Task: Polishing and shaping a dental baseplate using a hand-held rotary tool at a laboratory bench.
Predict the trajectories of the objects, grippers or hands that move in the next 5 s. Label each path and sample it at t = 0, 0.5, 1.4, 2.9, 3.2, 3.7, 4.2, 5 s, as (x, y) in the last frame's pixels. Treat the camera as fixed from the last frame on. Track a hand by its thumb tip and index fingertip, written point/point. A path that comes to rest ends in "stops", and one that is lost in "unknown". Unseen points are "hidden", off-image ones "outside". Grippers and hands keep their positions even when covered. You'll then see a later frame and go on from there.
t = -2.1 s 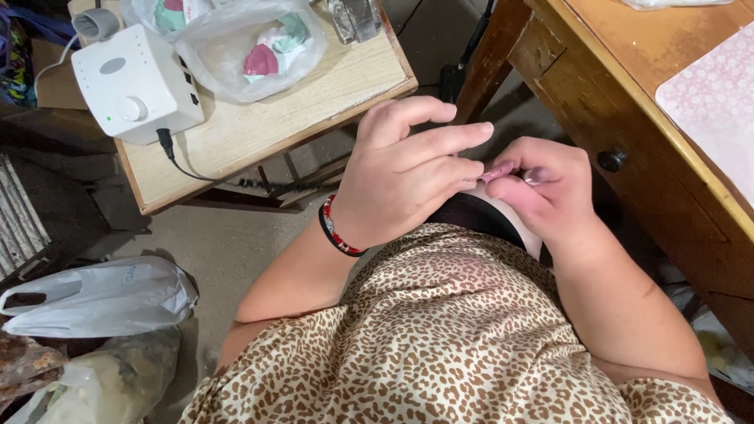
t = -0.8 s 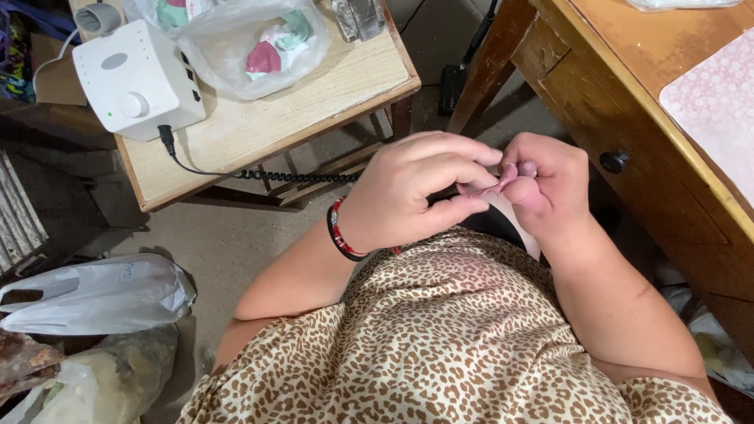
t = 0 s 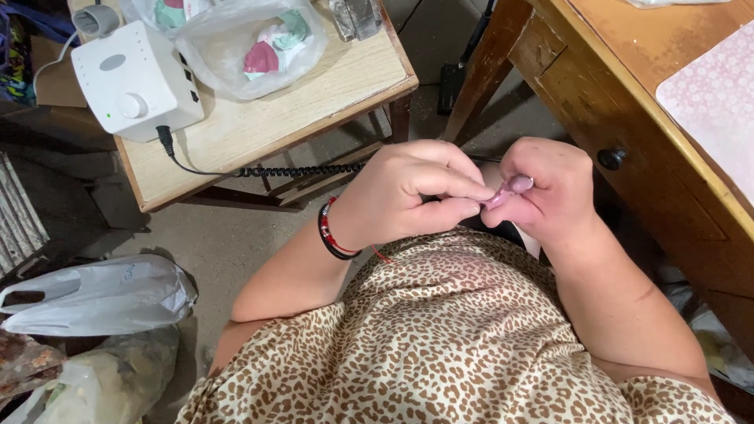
pink dental baseplate: (497, 198) (486, 204) (485, 179) (497, 182) (496, 183) (495, 184) (492, 186) (496, 172)
rotary handpiece with pink bit: (521, 184) (509, 184) (517, 176) (506, 196) (510, 192) (505, 198) (509, 188) (507, 189)
left hand: (478, 205)/(491, 195) (467, 206)/(480, 203) (486, 204)/(502, 149) (498, 178)/(511, 161) (497, 181)/(512, 162) (492, 180)/(508, 162) (490, 181)/(504, 163) (496, 165)/(512, 146)
right hand: (490, 221)/(517, 190) (476, 227)/(507, 192) (495, 197)/(511, 184) (475, 223)/(489, 185) (479, 222)/(488, 185) (483, 231)/(491, 184) (481, 220)/(483, 189) (477, 213)/(491, 191)

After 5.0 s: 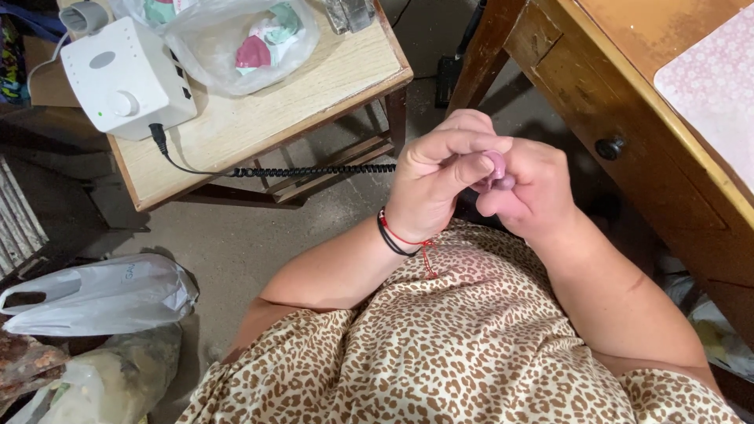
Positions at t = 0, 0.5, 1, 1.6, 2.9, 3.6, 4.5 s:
pink dental baseplate: (492, 166) (478, 171) (480, 164) (477, 154) (469, 149) (469, 144) (469, 137)
rotary handpiece with pink bit: (504, 183) (504, 173) (503, 167) (503, 165) (509, 164) (497, 169) (496, 172)
left hand: (492, 159)/(508, 139) (485, 149)/(484, 134) (484, 151)/(484, 137) (470, 137)/(482, 124) (470, 163)/(481, 133) (474, 163)/(479, 128) (476, 153)/(473, 118)
right hand: (474, 208)/(489, 185) (462, 194)/(504, 180) (461, 187)/(501, 178) (464, 190)/(505, 176) (471, 183)/(504, 171) (467, 191)/(513, 178) (459, 192)/(510, 180)

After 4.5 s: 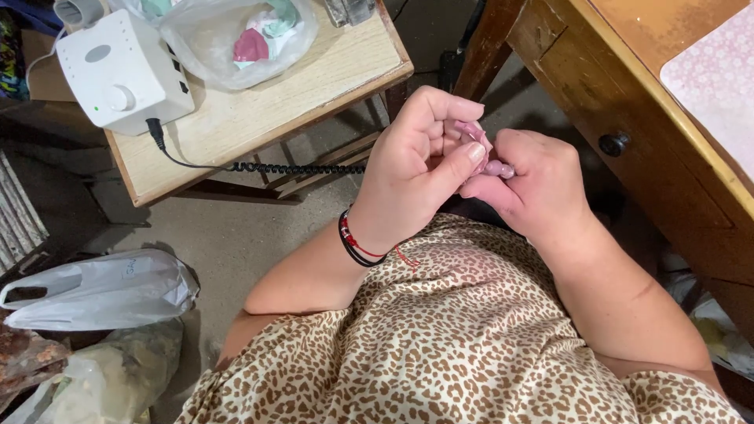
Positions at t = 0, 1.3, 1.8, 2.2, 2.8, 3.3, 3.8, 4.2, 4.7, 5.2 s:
pink dental baseplate: (474, 134) (472, 131) (474, 128) (467, 123) (475, 136) (462, 162) (471, 174) (466, 180) (456, 187) (462, 171)
rotary handpiece with pink bit: (501, 170) (490, 176) (489, 176) (493, 169) (534, 163) (502, 177) (497, 181) (495, 182) (489, 178) (499, 181)
left hand: (480, 151)/(478, 114) (478, 143)/(473, 116) (479, 142)/(471, 115) (472, 128)/(467, 110) (464, 138)/(439, 146) (463, 157)/(472, 143) (473, 172)/(483, 152) (462, 162)/(482, 147) (455, 166)/(481, 141) (464, 167)/(481, 152)
right hand: (462, 190)/(515, 178) (448, 193)/(494, 180) (448, 187)/(493, 180) (451, 182)/(496, 181) (479, 159)/(485, 173) (464, 207)/(495, 187) (464, 217)/(487, 190) (458, 212)/(486, 190) (445, 214)/(478, 169) (463, 206)/(505, 191)

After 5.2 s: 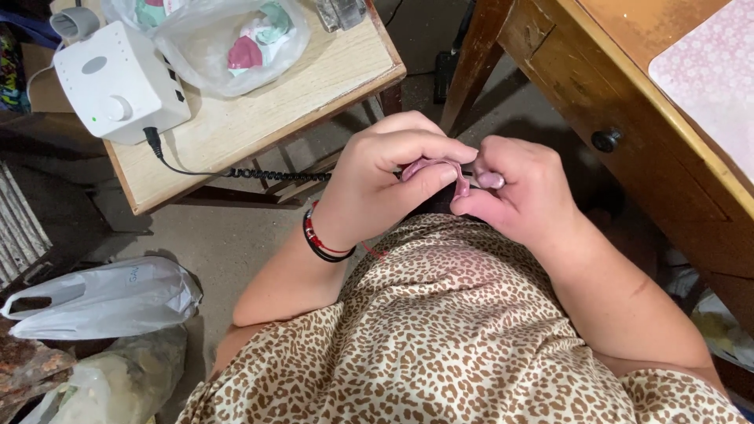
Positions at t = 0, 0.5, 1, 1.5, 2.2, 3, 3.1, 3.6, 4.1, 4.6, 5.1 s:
pink dental baseplate: (452, 172) (474, 188) (470, 182) (474, 170) (482, 177) (478, 175) (477, 174) (476, 171) (475, 180) (453, 180) (445, 214)
rotary handpiece with pink bit: (491, 180) (491, 190) (489, 183) (498, 189) (505, 188) (498, 181) (497, 178) (500, 179) (495, 184) (512, 164) (495, 182)
left hand: (454, 168)/(471, 152) (472, 179)/(481, 168) (468, 172)/(482, 161) (464, 161)/(471, 148) (469, 170)/(476, 157) (468, 164)/(473, 157) (464, 162)/(473, 155) (464, 155)/(473, 154) (472, 157)/(485, 155) (458, 164)/(453, 187) (457, 184)/(426, 197)
right hand: (456, 206)/(498, 190) (467, 193)/(476, 202) (455, 196)/(474, 196) (480, 188)/(484, 195) (468, 182)/(493, 196) (463, 198)/(484, 205) (462, 193)/(483, 212) (465, 191)/(478, 200) (456, 209)/(462, 185) (468, 172)/(507, 181) (462, 206)/(499, 188)

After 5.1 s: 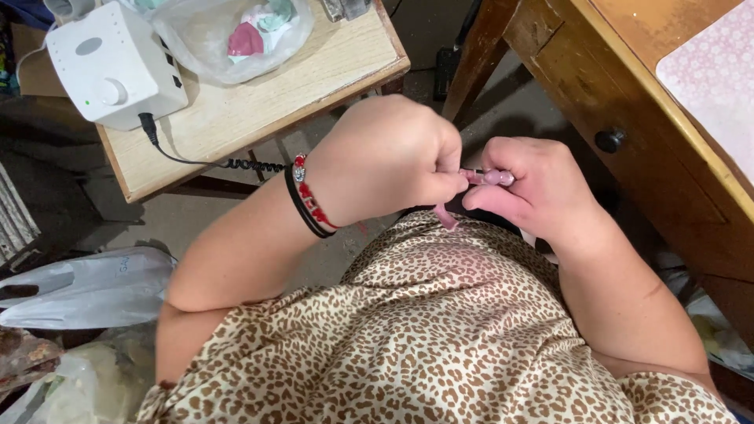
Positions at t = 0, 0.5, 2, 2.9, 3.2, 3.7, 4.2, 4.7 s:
pink dental baseplate: (447, 210) (476, 174) (460, 185) (458, 201) (476, 186) (493, 188) stops
rotary handpiece with pink bit: (497, 178) (498, 172) (516, 158) (501, 166) (524, 161) (516, 176) (523, 176) (525, 175)
left hand: (460, 179)/(427, 192) (465, 157)/(437, 173) (469, 158)/(424, 156) (456, 172)/(422, 181) (479, 150)/(444, 178) (496, 162)/(464, 191) (507, 163)/(469, 198) (509, 165)/(473, 200)
right hand: (463, 202)/(501, 183) (460, 170)/(498, 174) (468, 175)/(517, 165) (459, 176)/(505, 162) (479, 180)/(513, 164) (475, 194)/(505, 163) (465, 197)/(508, 168) (470, 193)/(513, 168)

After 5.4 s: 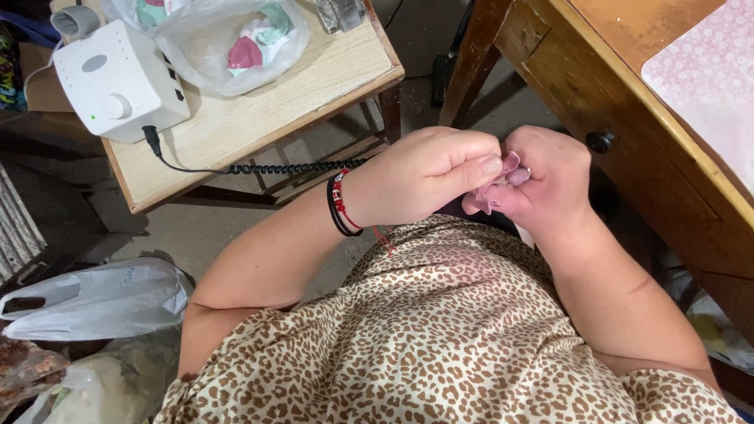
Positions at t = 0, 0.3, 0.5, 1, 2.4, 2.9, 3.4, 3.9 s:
pink dental baseplate: (492, 184) (489, 184) (489, 178) (468, 139) (476, 204) (479, 189) (482, 191) (485, 194)
rotary handpiece with pink bit: (518, 175) (522, 172) (505, 178) (541, 154) (488, 170) (479, 165) (485, 162) (489, 156)
left hand: (496, 157)/(480, 198) (494, 161)/(480, 201) (493, 154)/(475, 195) (464, 134)/(435, 159) (451, 177)/(471, 199) (479, 184)/(454, 186) (473, 185)/(463, 193) (460, 183)/(467, 194)
right hand: (472, 195)/(508, 169) (453, 190)/(507, 169) (461, 188)/(494, 178) (468, 150)/(478, 140) (464, 187)/(497, 165) (470, 155)/(494, 161) (460, 154)/(498, 157) (457, 159)/(503, 154)

